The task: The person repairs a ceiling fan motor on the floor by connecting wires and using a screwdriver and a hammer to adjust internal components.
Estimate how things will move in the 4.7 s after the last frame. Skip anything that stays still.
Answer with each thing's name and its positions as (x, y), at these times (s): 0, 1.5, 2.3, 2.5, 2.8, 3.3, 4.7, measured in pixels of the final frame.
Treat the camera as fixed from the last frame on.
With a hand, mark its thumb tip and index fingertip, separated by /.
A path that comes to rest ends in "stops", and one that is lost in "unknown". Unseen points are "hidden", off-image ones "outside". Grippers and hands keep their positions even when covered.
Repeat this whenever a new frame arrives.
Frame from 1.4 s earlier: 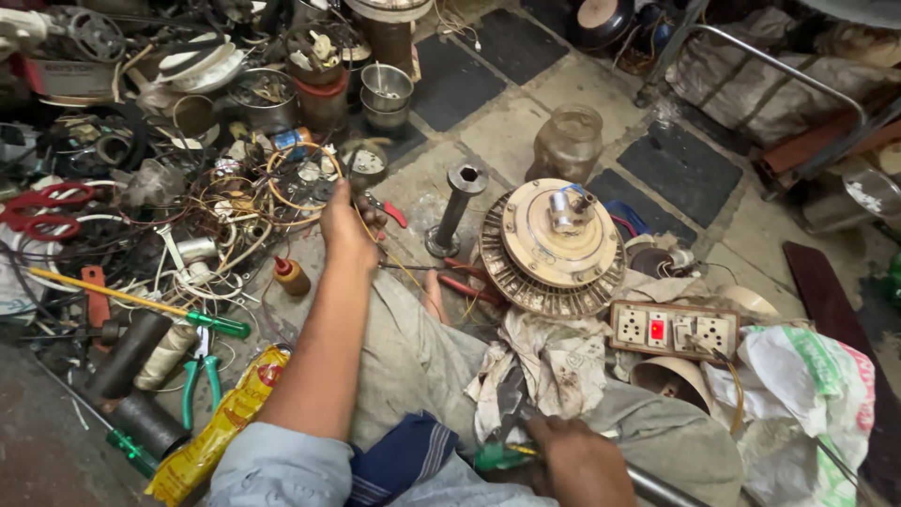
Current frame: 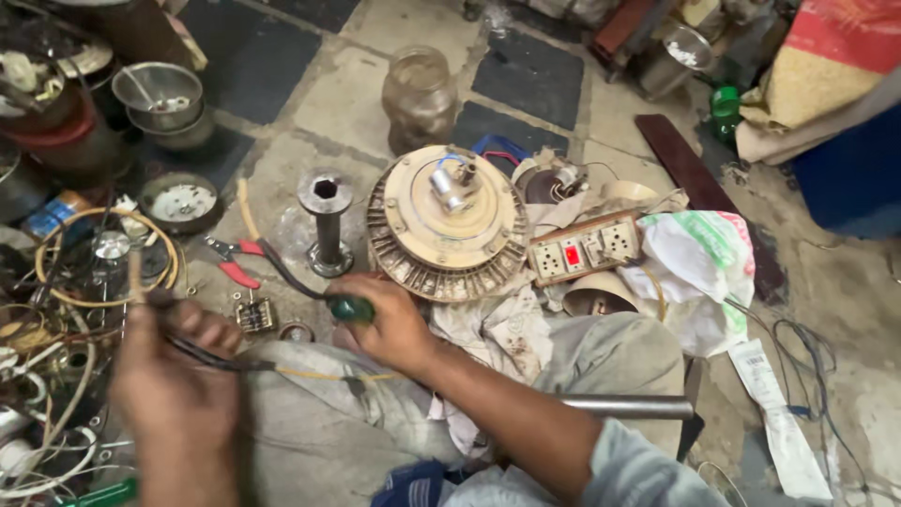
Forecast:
screwdriver with green handle and yellow shaft: (352, 307) (628, 239) (554, 177) (553, 177) (503, 224) (497, 173) (501, 178)
pair of test wires with yellow sleeved tips: (176, 331) (284, 245) (321, 176) (324, 179) (327, 180) (326, 180) (358, 203)
left hand: (147, 303)/(180, 301) (272, 235)/(286, 252) (322, 184)/(323, 191) (328, 185)/(330, 190) (331, 184)/(332, 189) (330, 187)/(331, 190) (363, 204)/(355, 200)
right hand: (348, 321)/(332, 294) (616, 248)/(636, 238) (538, 189)/(556, 183) (574, 190)/(571, 180) (516, 251)/(513, 223) (466, 170)/(478, 175) (501, 187)/(496, 172)

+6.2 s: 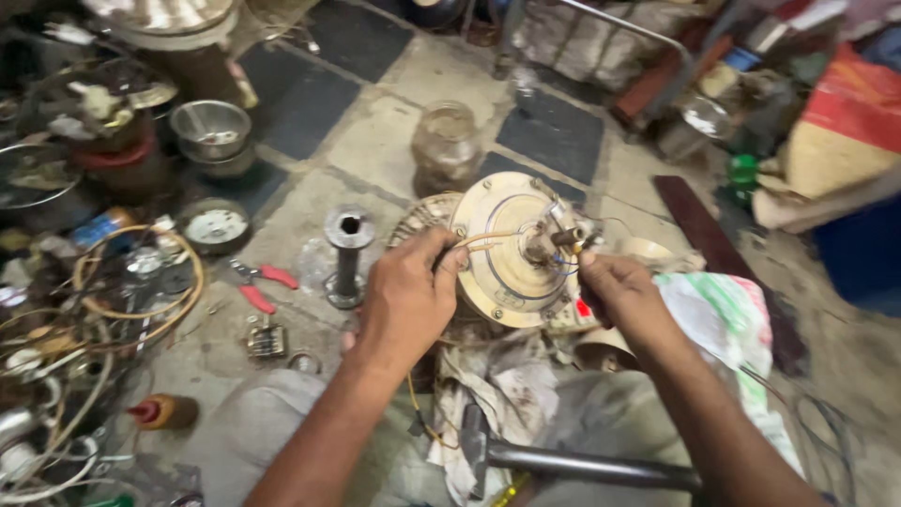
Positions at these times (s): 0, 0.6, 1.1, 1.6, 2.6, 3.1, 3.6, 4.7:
cream ceiling fan motor: (518, 251) (654, 358) (653, 358) (639, 359) (624, 355) (625, 343) (629, 338) (578, 303)
screwdriver with green handle and yellow shaft: (580, 253) (741, 312) (750, 310) (736, 311) (705, 310) (710, 301) (705, 299) (634, 283)
pair of test wires with yellow sleeved tips: (462, 246) (624, 285) (620, 306) (603, 311) (591, 323) (610, 318) (609, 313) (551, 290)
left hand: (460, 250)/(455, 240) (618, 284)/(606, 271) (617, 309)/(601, 293) (602, 323)/(586, 309) (586, 336)/(581, 321) (602, 325)/(598, 310) (599, 320)/(593, 307) (541, 300)/(539, 286)
right hand: (585, 257)/(585, 293) (756, 285)/(742, 342) (768, 284)/(746, 336) (752, 288)/(740, 341) (712, 282)/(709, 329) (718, 275)/(711, 315) (715, 274)/(710, 314) (646, 258)/(646, 294)

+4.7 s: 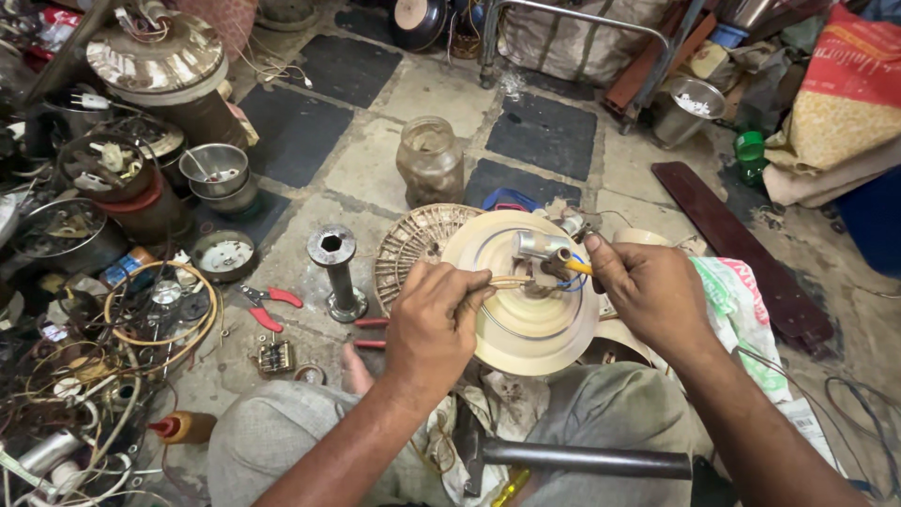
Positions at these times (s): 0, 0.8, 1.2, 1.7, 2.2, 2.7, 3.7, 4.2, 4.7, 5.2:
cream ceiling fan motor: (521, 292) (516, 292) (513, 291) (511, 291) (503, 276) (483, 246) (481, 259) stops
screwdriver with green handle and yellow shaft: (586, 269) (575, 268) (572, 266) (568, 266) (554, 251) (536, 232) (527, 243) stops
pair of test wires with yellow sleeved tips: (493, 282) (485, 282) (483, 280) (478, 282) (469, 265) (456, 240) (450, 252) stops
left hand: (485, 292)/(480, 280) (478, 289)/(475, 277) (476, 289)/(474, 276) (472, 290)/(470, 277) (464, 272)/(462, 260) (450, 252)/(447, 235) (446, 260)/(442, 248) stops
right hand: (590, 243)/(601, 278) (578, 240)/(588, 268) (574, 239)/(582, 267) (570, 238)/(580, 266) (556, 225)/(568, 253) (539, 206)/(549, 229) (528, 217)/(545, 241) stops

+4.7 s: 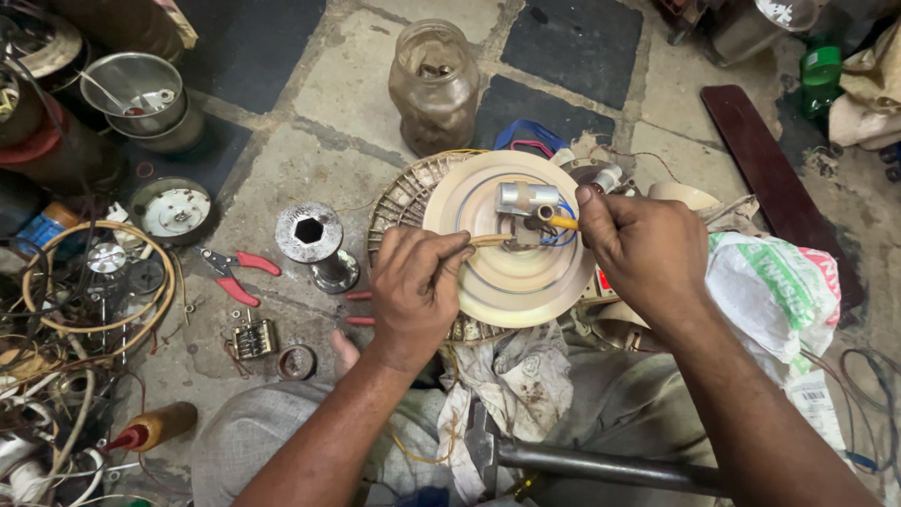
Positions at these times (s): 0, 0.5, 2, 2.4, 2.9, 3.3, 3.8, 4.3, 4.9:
cream ceiling fan motor: (508, 239) (508, 238) (507, 240) (508, 240) (508, 240) (524, 241) (514, 249) (508, 265) (534, 241)
screwdriver with green handle and yellow shaft: (570, 224) (571, 223) (570, 224) (571, 223) (574, 221) (593, 220) (600, 237) (591, 242) (611, 227)
pair of test wires with yellow sleeved tips: (470, 241) (471, 241) (470, 242) (471, 241) (474, 242) (418, 216) (403, 180) (400, 170) (466, 220)
left hand: (467, 249)/(462, 239) (467, 248)/(460, 240) (467, 251)/(460, 239) (468, 250)/(461, 239) (462, 255)/(460, 238) (415, 226)/(402, 219) (414, 187)/(404, 178) (403, 185)/(396, 177) (460, 228)/(456, 212)
right hand: (579, 193)/(595, 226) (578, 194)/(591, 224) (576, 196)/(587, 224) (575, 194)/(586, 222) (582, 191)/(595, 221) (603, 188)/(613, 228) (608, 204)/(612, 243) (598, 210)/(606, 251) (623, 196)/(628, 235)

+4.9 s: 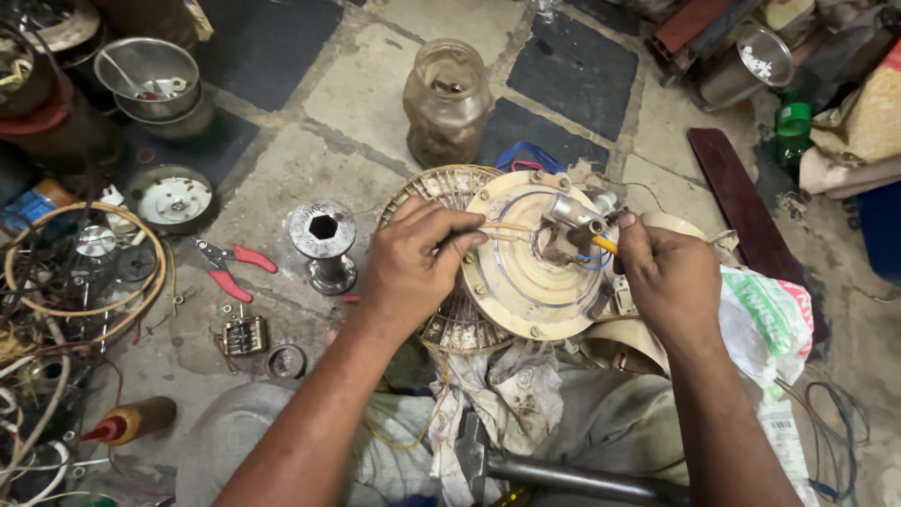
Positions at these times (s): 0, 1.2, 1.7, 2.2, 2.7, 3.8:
screwdriver with green handle and yellow shaft: (611, 246) (602, 254) (594, 251) (593, 251) (595, 250) (603, 250)
pair of test wires with yellow sleeved tips: (484, 228) (502, 249) (497, 250) (498, 250) (500, 251) (497, 243)
left hand: (477, 236)/(475, 220) (491, 253)/(492, 238) (491, 258)/(490, 243) (492, 258)/(487, 244) (492, 257)/(487, 245) (484, 248)/(482, 236)
right hand: (625, 218)/(626, 255) (610, 214)/(616, 248) (603, 215)/(610, 247) (600, 214)/(606, 247) (602, 214)/(611, 247) (613, 216)/(615, 249)

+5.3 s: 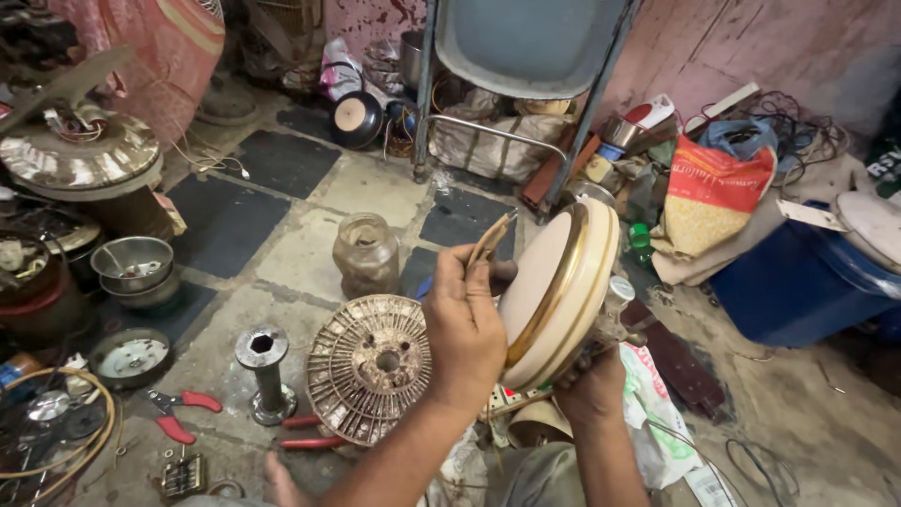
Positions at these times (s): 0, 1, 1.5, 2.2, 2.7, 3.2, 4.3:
cream ceiling fan motor: (560, 293) (421, 346) (416, 361) (407, 347) (401, 345) (403, 349) (410, 353)
screwdriver with green handle and yellow shaft: hidden (497, 375) (469, 369) (449, 341) (434, 338) (439, 326) (450, 331)
pair of test wires with yellow sleeved tips: (477, 253) (345, 320) (312, 310) (331, 324) (331, 327) (332, 333) (348, 332)
left hand: (481, 260)/(488, 256) (343, 329)/(346, 322) (312, 316)/(315, 321) (333, 324)/(332, 327) (334, 329)/(333, 333) (339, 331)/(336, 326) (345, 337)/(342, 331)
right hand: (611, 322)/(580, 323) (508, 361)/(499, 391) (475, 351)/(477, 389) (452, 335)/(458, 350) (435, 342)/(446, 344) (443, 322)/(457, 336) (455, 310)/(465, 325)

